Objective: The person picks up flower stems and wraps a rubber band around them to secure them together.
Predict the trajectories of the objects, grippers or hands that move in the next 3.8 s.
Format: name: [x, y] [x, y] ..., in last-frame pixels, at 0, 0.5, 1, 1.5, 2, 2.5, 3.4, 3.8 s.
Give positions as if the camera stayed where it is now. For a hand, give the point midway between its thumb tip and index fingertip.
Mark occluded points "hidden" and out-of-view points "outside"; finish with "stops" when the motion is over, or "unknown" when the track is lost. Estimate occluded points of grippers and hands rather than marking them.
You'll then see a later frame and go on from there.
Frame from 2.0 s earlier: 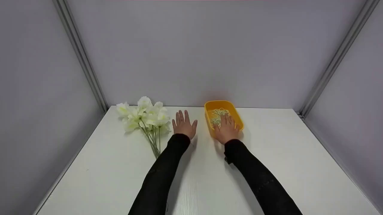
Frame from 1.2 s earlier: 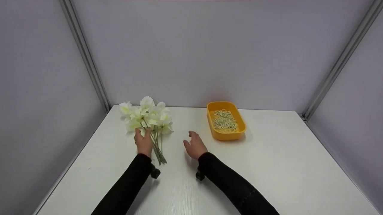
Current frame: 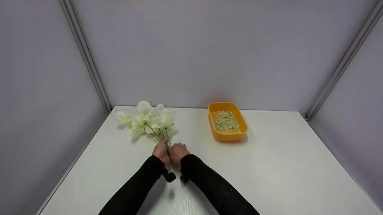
bunch of white artificial flowers: [151, 125] [148, 130] [168, 106] [174, 106] [177, 104] [165, 108] [173, 101] [173, 101]
left hand: [168, 141] [174, 141] [186, 128] [191, 118] [190, 123] [182, 120] [188, 120] [187, 119]
right hand: [170, 150] [176, 150] [189, 141] [195, 146] [191, 146] [191, 139] [197, 141] [197, 140]

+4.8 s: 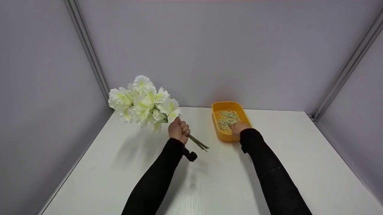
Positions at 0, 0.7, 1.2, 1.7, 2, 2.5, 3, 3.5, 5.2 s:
pale rubber band: hidden hidden hidden [230, 124] [219, 127] [213, 138] [211, 142] [212, 147] [212, 143]
right hand: [231, 127] [233, 123] [232, 123] [229, 123] [218, 128] [209, 137] [209, 143] stops

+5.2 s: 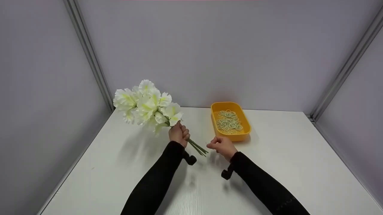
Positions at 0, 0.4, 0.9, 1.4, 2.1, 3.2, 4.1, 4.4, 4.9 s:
bunch of white artificial flowers: [157, 113] [157, 113] [157, 113] [157, 113] [157, 113] [156, 114] [161, 116] [163, 125] [151, 123]
pale rubber band: [211, 145] [210, 145] [209, 152] [210, 148] [211, 148] [208, 146] [203, 146] stops
right hand: [208, 146] [209, 147] [209, 145] [209, 148] [207, 148] [203, 150] [199, 149] [199, 148] [200, 155]

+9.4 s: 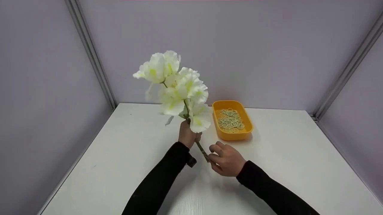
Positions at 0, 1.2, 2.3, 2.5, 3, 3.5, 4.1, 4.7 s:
bunch of white artificial flowers: [181, 102] [172, 112] [188, 109] [189, 109] [191, 111] [190, 109] [193, 107] [198, 104]
pale rubber band: [203, 152] [204, 147] [207, 154] [206, 154] [211, 155] hidden hidden hidden
left hand: [199, 124] [185, 119] [198, 123] [199, 123] [201, 124] [203, 128] [203, 128] unknown
right hand: [209, 160] [209, 152] [207, 155] [208, 155] [209, 150] [205, 152] [201, 150] [201, 142]

